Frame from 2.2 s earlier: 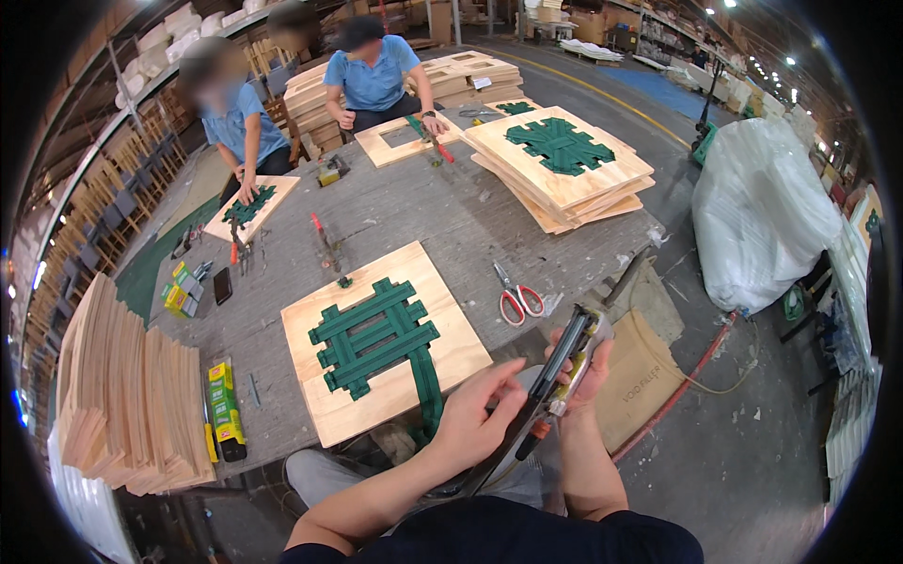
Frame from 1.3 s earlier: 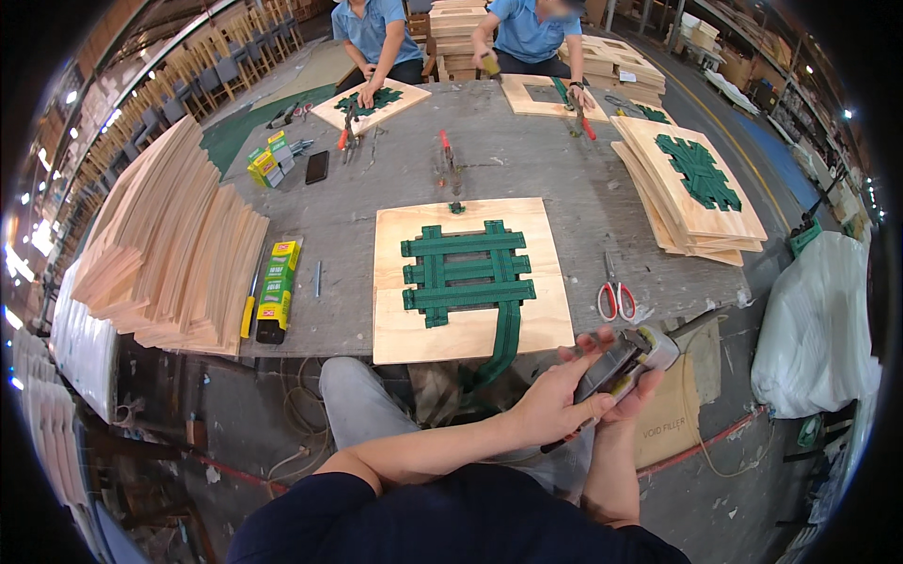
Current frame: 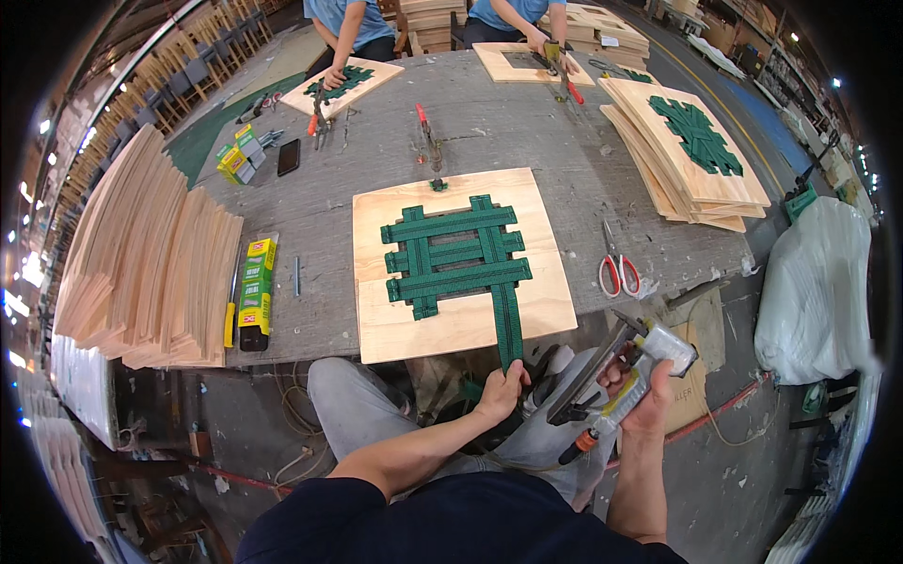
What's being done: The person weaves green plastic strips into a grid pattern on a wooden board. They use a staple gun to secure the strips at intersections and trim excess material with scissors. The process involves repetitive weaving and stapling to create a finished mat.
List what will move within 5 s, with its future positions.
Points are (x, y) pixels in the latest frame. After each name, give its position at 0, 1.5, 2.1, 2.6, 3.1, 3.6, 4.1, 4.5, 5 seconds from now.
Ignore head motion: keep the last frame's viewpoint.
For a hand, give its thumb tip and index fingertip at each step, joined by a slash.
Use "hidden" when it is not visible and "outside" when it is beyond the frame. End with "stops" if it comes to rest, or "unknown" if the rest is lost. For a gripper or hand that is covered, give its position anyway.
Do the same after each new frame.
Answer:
pneumatic staple gun: (629, 381) (490, 320) (532, 346) (528, 330) (516, 320) (504, 321) (551, 327) (566, 271) (560, 263)
long green webbing strap: (509, 338) (521, 333) (515, 333) (463, 320) (472, 322) (469, 326) (465, 316) (484, 316) (471, 322)
left hand: (520, 357)/(526, 383) (538, 362)/(535, 348) (531, 365)/(534, 377) (495, 247)/(507, 263) (500, 253)/(511, 268) (501, 252)/(512, 265) (479, 279)/(492, 292) (475, 305)/(484, 316) (467, 302)/(476, 315)
right hand: (672, 359)/(629, 340) (508, 319)/(515, 328) (543, 331)/(547, 335) (528, 312)/(533, 317) (519, 308)/(527, 314) (506, 310)/(514, 315) (557, 293)/(557, 299) (550, 240)/(560, 258) (602, 271)/(618, 253)

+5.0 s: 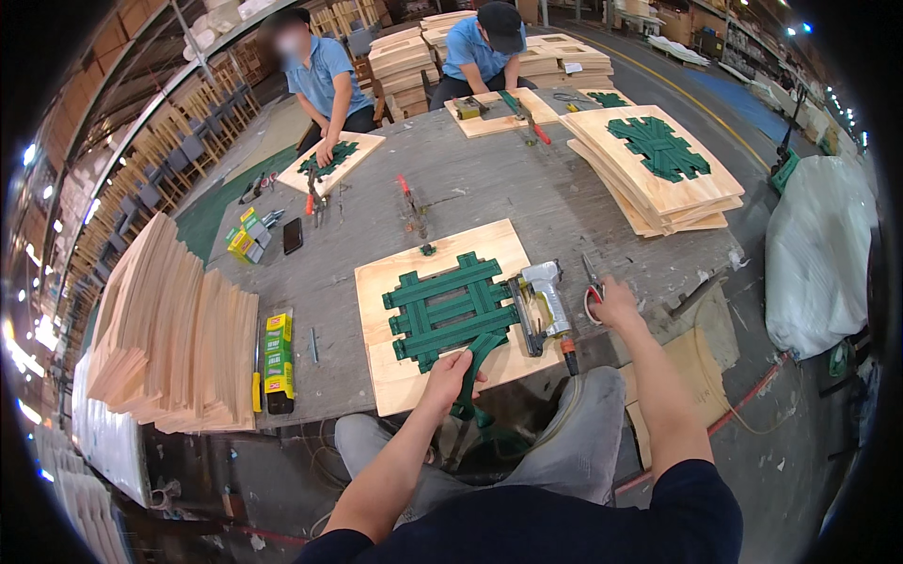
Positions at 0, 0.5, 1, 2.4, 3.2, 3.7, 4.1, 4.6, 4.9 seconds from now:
red-handled scissors: (594, 292) (578, 330) (536, 343) (517, 348) (614, 294) stops
long green webbing strap: (473, 367) (473, 352) (472, 353) (462, 360) (440, 344) (456, 376) (445, 372) (471, 364) (473, 364)
left hand: (468, 349)/(480, 360) (464, 303)/(477, 315) (466, 307)/(478, 319) (449, 319)/(465, 324) (403, 320)/(427, 322) (436, 382)/(444, 358) (406, 319)/(432, 317) (453, 310)/(454, 311) (459, 307)/(453, 297)
right hand: (594, 300)/(606, 279) (571, 342)/(575, 312) (541, 358)/(543, 329) (520, 357)/(524, 332) (451, 413)/(443, 373) (485, 405)/(496, 379) (492, 439)/(503, 424) (481, 401)/(483, 407) (496, 389)/(500, 377)

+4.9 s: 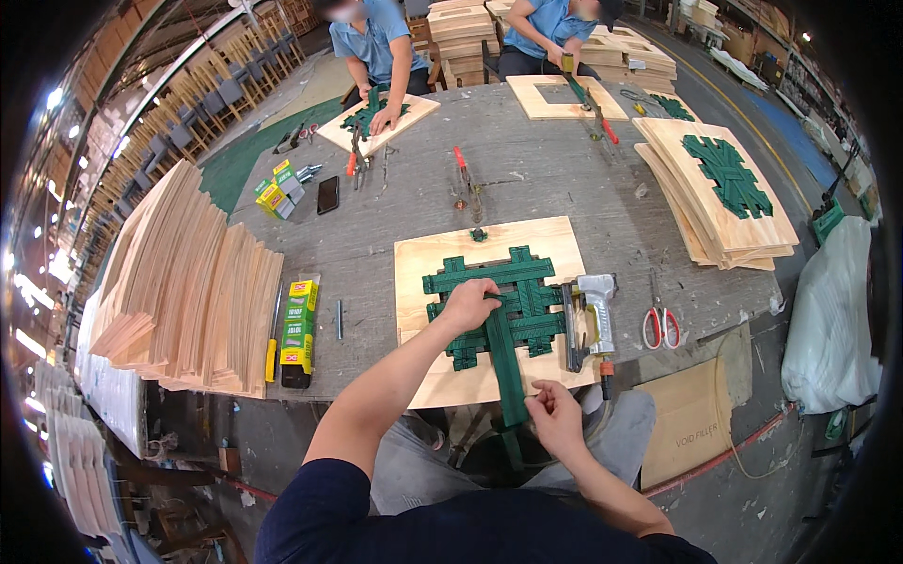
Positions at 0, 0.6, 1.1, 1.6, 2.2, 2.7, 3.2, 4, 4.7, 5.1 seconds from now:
long green webbing strap: (505, 367) (501, 382) (496, 370) (498, 348) (502, 357) (503, 357) (501, 356) (512, 356) stops
left hand: (498, 303)/(493, 292) (499, 303)/(495, 298) (490, 279)/(485, 284) (490, 272)/(487, 266) (485, 283)/(485, 280) (481, 279)/(483, 282) (483, 281)/(480, 275) (503, 284)/(494, 257) stops
right hand: (526, 398)/(531, 386) (512, 302)/(498, 311) (507, 294)/(487, 311) (483, 374)/(478, 370) (498, 280)/(497, 274) (496, 287)/(496, 280) (495, 277)/(496, 272) (502, 249)/(506, 246) (594, 317)/(600, 314) (605, 279)/(610, 286)

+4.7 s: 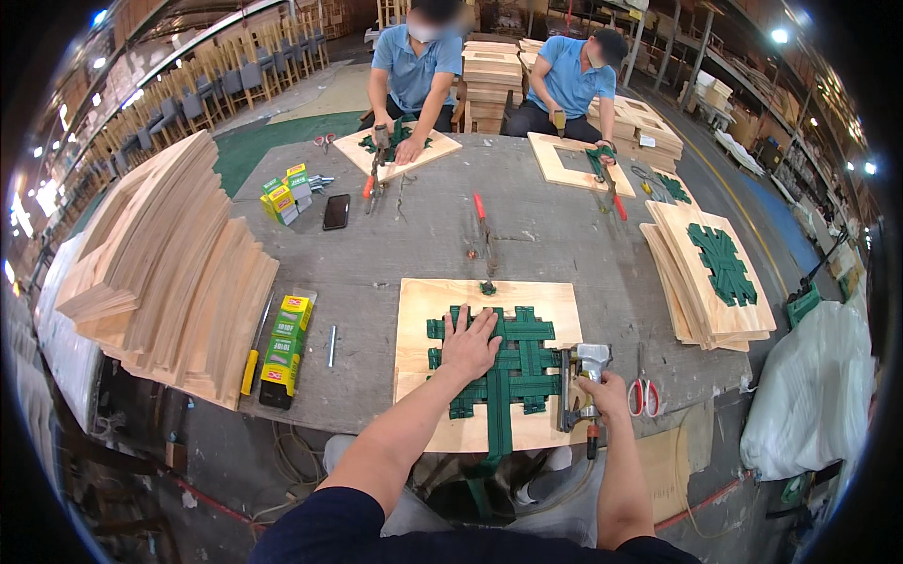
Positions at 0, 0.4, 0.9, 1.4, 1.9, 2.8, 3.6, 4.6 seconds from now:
pneumatic staple gun: (584, 384) (605, 373) (516, 324) (508, 326) (502, 326) (507, 325) (586, 351) (579, 356)
long green webbing strap: (498, 409) (501, 408) (504, 408) (505, 412) (506, 411) (507, 412) (505, 420) (493, 442)
left hand: (500, 336)/(495, 310) (498, 334)/(494, 308) (502, 334)/(497, 309) (500, 334)/(497, 309) (491, 332)/(489, 319) (491, 333)/(488, 326) (490, 459)/(488, 443) (487, 507)/(469, 513)
right hand: (582, 380)/(587, 378) (606, 348)/(607, 355) (511, 296)/(516, 301) (500, 300)/(505, 304) (493, 301)/(499, 305) (495, 306)/(504, 309) (574, 318)/(573, 328) (494, 416)/(479, 426)

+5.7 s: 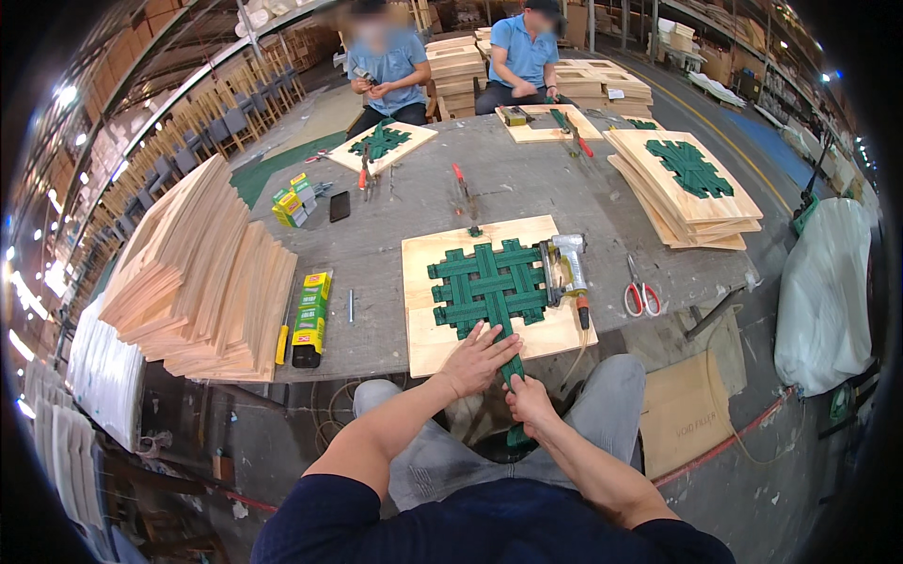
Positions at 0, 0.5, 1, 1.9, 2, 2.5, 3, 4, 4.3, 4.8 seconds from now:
pneumatic staple gun: (566, 269) (566, 269) (566, 269) (566, 269) (566, 269) (568, 263) (554, 342) (525, 355) (522, 361) (555, 369)
long green webbing strap: (512, 369) (512, 376) (507, 361) (506, 355) (519, 357) (511, 350) (518, 351) (524, 355) (521, 351) (515, 358)
left hand: (494, 369)/(522, 342) (493, 370)/(521, 347) (498, 397)/(495, 393) (520, 377)/(519, 364) (526, 377)/(524, 365) (524, 370)/(524, 353) (526, 370)/(522, 356) (526, 375)/(521, 366) (524, 379)/(517, 372) (520, 378)/(520, 387)
right hand: (512, 375)/(504, 388) (514, 385)/(507, 401) (510, 385)/(506, 401) (558, 330)/(559, 331) (585, 280)/(591, 282) (573, 264)/(578, 256) (545, 322)/(551, 325) (508, 346)/(515, 349) (505, 352)/(510, 355) (538, 347)/(544, 351)

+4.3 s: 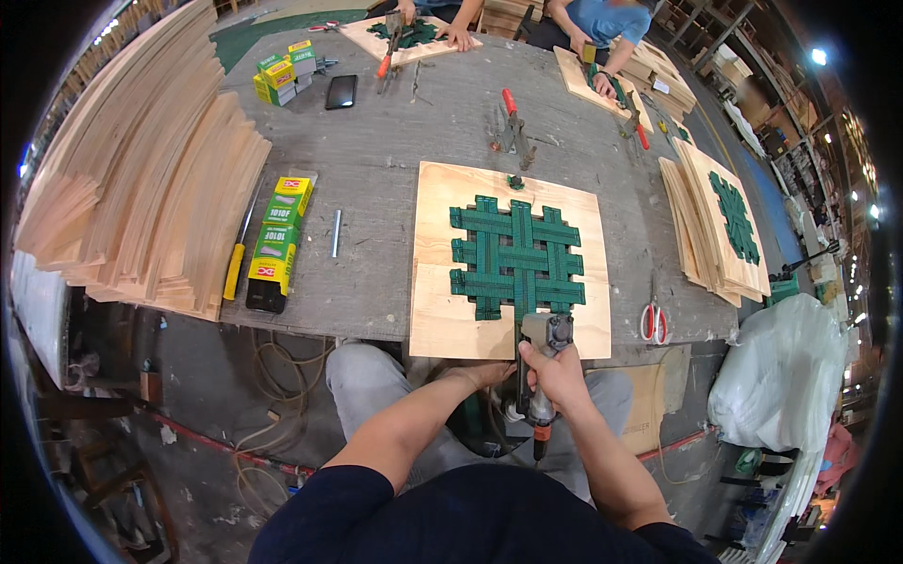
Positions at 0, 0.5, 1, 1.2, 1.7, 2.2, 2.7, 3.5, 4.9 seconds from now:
pneumatic staple gun: (542, 364) (578, 385) (574, 366) (567, 358) (555, 354) (558, 363) (622, 338) (640, 320) (640, 320)
red-handled scissors: (653, 316) (653, 316) (653, 316) (653, 316) (653, 316) (653, 316) (653, 316) (653, 314) (574, 333)
long green webbing strap: (521, 331) (519, 344) (494, 343) (493, 343) (495, 346) (495, 345) (499, 371) (497, 385) (499, 348)
left hand: (518, 364)/(510, 352) (522, 370)/(514, 375) (525, 271)/(530, 287) (524, 271)/(529, 285) (525, 272)/(529, 284) (519, 270)/(521, 283) (522, 334)/(513, 325) (525, 334)/(517, 320) (515, 278)/(516, 291)
right hand: (523, 346)/(525, 349) (559, 350)/(559, 352) (546, 335)/(547, 337) (538, 332)/(541, 336) (527, 333)/(534, 329) (520, 343)/(525, 338) (607, 295)/(599, 301) (640, 311)/(652, 306) (558, 339)/(560, 313)

